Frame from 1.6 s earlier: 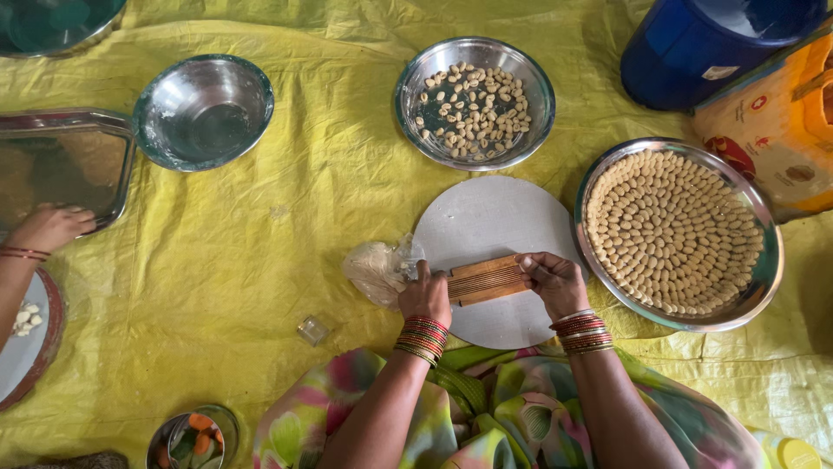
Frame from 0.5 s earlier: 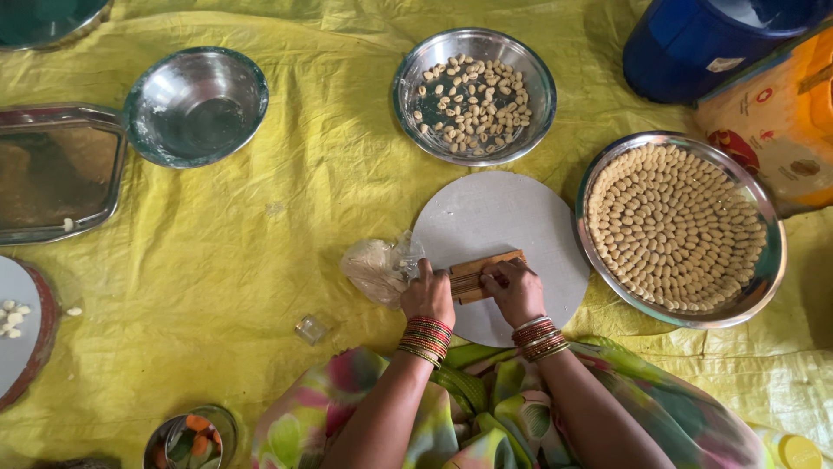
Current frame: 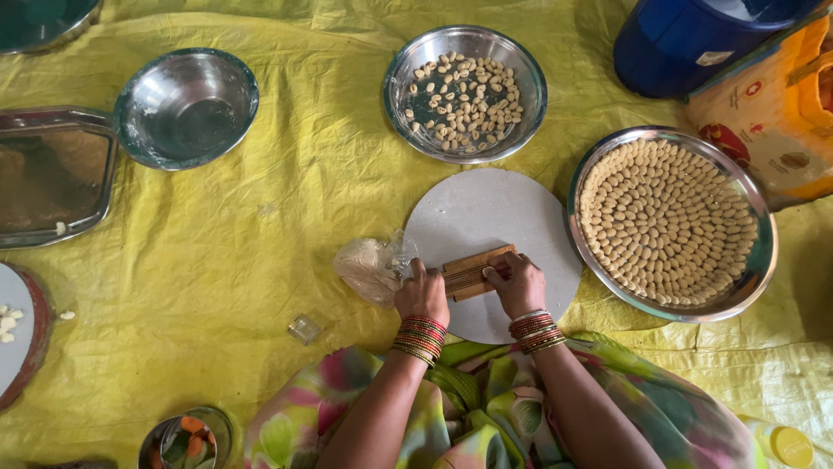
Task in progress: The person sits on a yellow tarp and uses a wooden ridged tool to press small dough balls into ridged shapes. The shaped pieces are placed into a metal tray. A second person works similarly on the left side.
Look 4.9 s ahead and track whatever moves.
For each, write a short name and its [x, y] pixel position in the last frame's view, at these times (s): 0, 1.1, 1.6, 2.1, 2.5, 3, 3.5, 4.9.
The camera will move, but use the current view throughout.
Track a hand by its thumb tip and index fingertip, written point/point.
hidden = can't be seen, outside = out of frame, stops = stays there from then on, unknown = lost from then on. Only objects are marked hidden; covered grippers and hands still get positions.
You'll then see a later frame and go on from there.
small dough piece: [488, 272] [508, 264] [513, 265] hidden hidden hidden hidden hidden
left hand: [432, 298]/[430, 286] [432, 297]/[429, 286] [435, 292]/[434, 288] [437, 286]/[433, 276] [462, 251]/[472, 257] [471, 261]/[489, 269] [473, 275]/[483, 256] [445, 255]/[452, 268]
right hand: [486, 271]/[495, 265] [521, 263]/[521, 259] [508, 265]/[513, 250] [561, 251]/[556, 239] [472, 310]/[470, 275] [478, 298]/[470, 283] [478, 292]/[467, 288] [511, 248]/[504, 248]

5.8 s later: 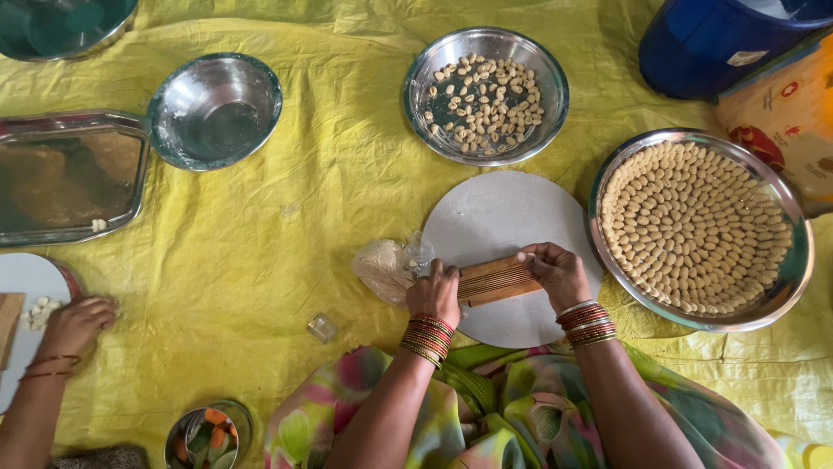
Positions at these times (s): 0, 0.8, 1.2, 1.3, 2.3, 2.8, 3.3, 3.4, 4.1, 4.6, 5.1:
small dough piece: [522, 257] hidden hidden hidden [515, 273] [526, 270] [535, 270] [536, 269] [549, 259] hidden hidden
left hand: [452, 303]/[447, 276] [452, 294]/[451, 282] [453, 292]/[452, 284] [452, 294]/[451, 287] [448, 291]/[448, 282] [449, 299]/[448, 284] [450, 295]/[450, 283] [450, 295]/[450, 283] [457, 295]/[455, 283] [461, 290]/[460, 283] [488, 268]/[468, 265]
right hand: [522, 255]/[522, 255] [538, 255]/[535, 250] [504, 276]/[507, 268] [498, 277]/[502, 268] [514, 273]/[523, 266] [534, 269]/[539, 264] [548, 267]/[544, 266] [550, 266]/[543, 266] [552, 255]/[553, 251] [526, 204]/[520, 203] [516, 291]/[519, 268]

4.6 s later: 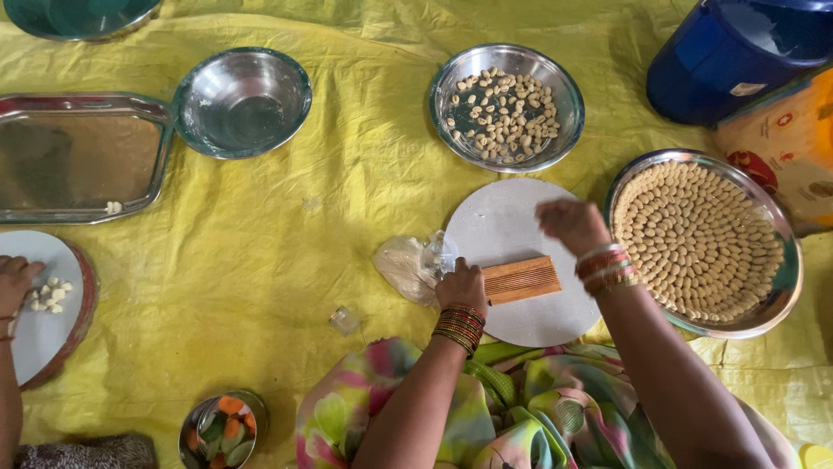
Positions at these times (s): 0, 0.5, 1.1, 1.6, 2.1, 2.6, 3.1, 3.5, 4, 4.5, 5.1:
dough lump: hidden hidden hidden [504, 296] [486, 289] hidden hidden hidden hidden hidden hidden
left hand: [473, 289]/[471, 283] [502, 268]/[481, 265] [501, 261]/[487, 244] [507, 262]/[502, 242] [491, 266]/[467, 234] [482, 244]/[477, 276] [496, 292]/[478, 272] [465, 291]/[471, 277] [465, 293]/[469, 279] [467, 293]/[472, 280] [469, 296]/[471, 286]
right hand: [540, 210]/[533, 208] [530, 290]/[533, 269] [505, 298]/[502, 287] [519, 281]/[518, 271] [563, 253]/[571, 242] [554, 257]/[548, 253] [548, 258]/[545, 254] [549, 252]/[543, 263] [545, 263]/[543, 256] [547, 263]/[547, 257] [504, 283]/[508, 276]

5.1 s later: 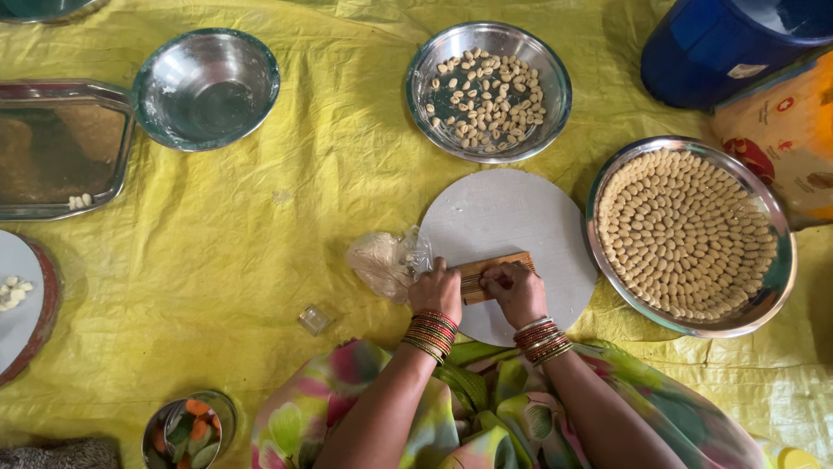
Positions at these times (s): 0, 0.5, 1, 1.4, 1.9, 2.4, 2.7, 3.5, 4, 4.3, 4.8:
small dough piece: hidden [498, 276] [512, 273] [515, 273] [515, 271] [537, 262] hidden hidden hidden hidden hidden
left hand: [447, 295]/[449, 284] [448, 293]/[449, 281] [447, 295]/[448, 282] [447, 292]/[450, 279] [446, 296]/[448, 283] [448, 295]/[450, 280] [452, 296]/[453, 283] [483, 263]/[490, 255] [469, 255]/[471, 254] [471, 259]/[465, 254] [475, 257]/[470, 253]
right hand: [484, 281]/[488, 274] [496, 276]/[505, 267] [516, 274]/[525, 266] [527, 273]/[536, 270] [500, 281]/[522, 258] [525, 271]/[537, 255] [541, 238]/[541, 224] [481, 314]/[484, 273] [472, 299]/[470, 285] [477, 290]/[472, 280] [485, 281]/[477, 270]

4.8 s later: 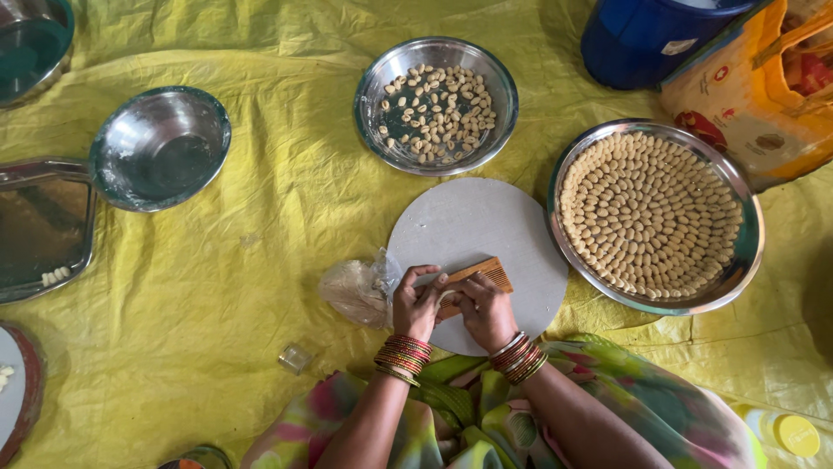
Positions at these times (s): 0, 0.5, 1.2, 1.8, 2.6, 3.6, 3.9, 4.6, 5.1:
small dough piece: hidden [453, 288] [451, 294] [494, 266] [514, 244] hidden hidden hidden [471, 286]
left hand: [445, 274]/[441, 270] [455, 287]/[449, 306] [456, 292]/[452, 298] [444, 291]/[446, 295] [427, 284]/[425, 308] [439, 269]/[431, 291] [419, 303]/[420, 283] [420, 306]/[420, 297] [421, 306]/[421, 296]
right hand: [459, 296]/[449, 286] [454, 292]/[454, 278] [458, 296]/[457, 287] [491, 268]/[495, 260] [513, 245]/[502, 253] [492, 266]/[490, 262] [470, 286]/[469, 275] [461, 290]/[466, 279] [470, 286]/[476, 276]

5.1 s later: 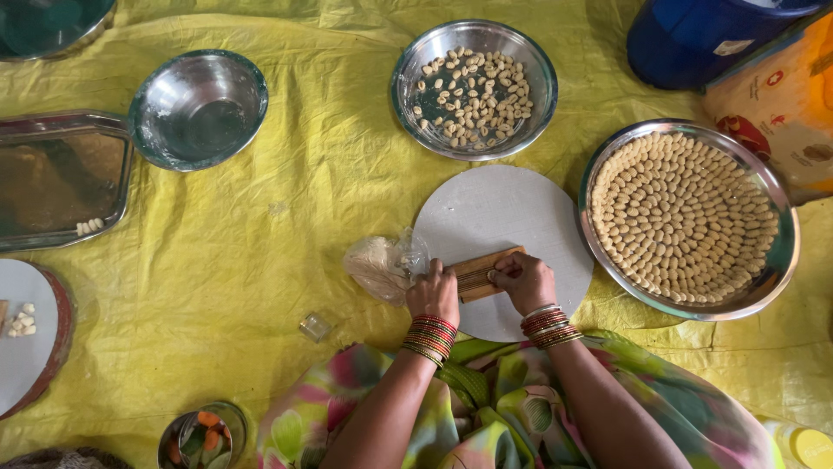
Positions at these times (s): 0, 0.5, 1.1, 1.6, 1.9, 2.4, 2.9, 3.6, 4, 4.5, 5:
small dough piece: [493, 275] [502, 274] [507, 273] [507, 271] [524, 267] hidden hidden hidden hidden hidden hidden
small dough piece: hidden hidden hidden hidden hidden hidden hidden hidden hidden [493, 273] [523, 252]
left hand: [441, 291]/[442, 281] [442, 291]/[443, 280] [442, 292]/[443, 281] [445, 289]/[446, 281] [448, 289]/[448, 283] [451, 287]/[451, 283] [477, 278]/[462, 265] [482, 261]/[505, 287] [480, 261]/[491, 291] [487, 266]/[490, 286] [482, 272]/[488, 258]
right hand: [492, 275]/[499, 266] [505, 274]/[510, 266] [517, 272]/[523, 271] [495, 278]/[507, 262] [527, 263]/[529, 256] [520, 267]/[524, 257] [493, 244]/[491, 229] [491, 295]/[489, 280] [487, 289]/[489, 275] [495, 276]/[493, 265] [523, 252]/[519, 243]

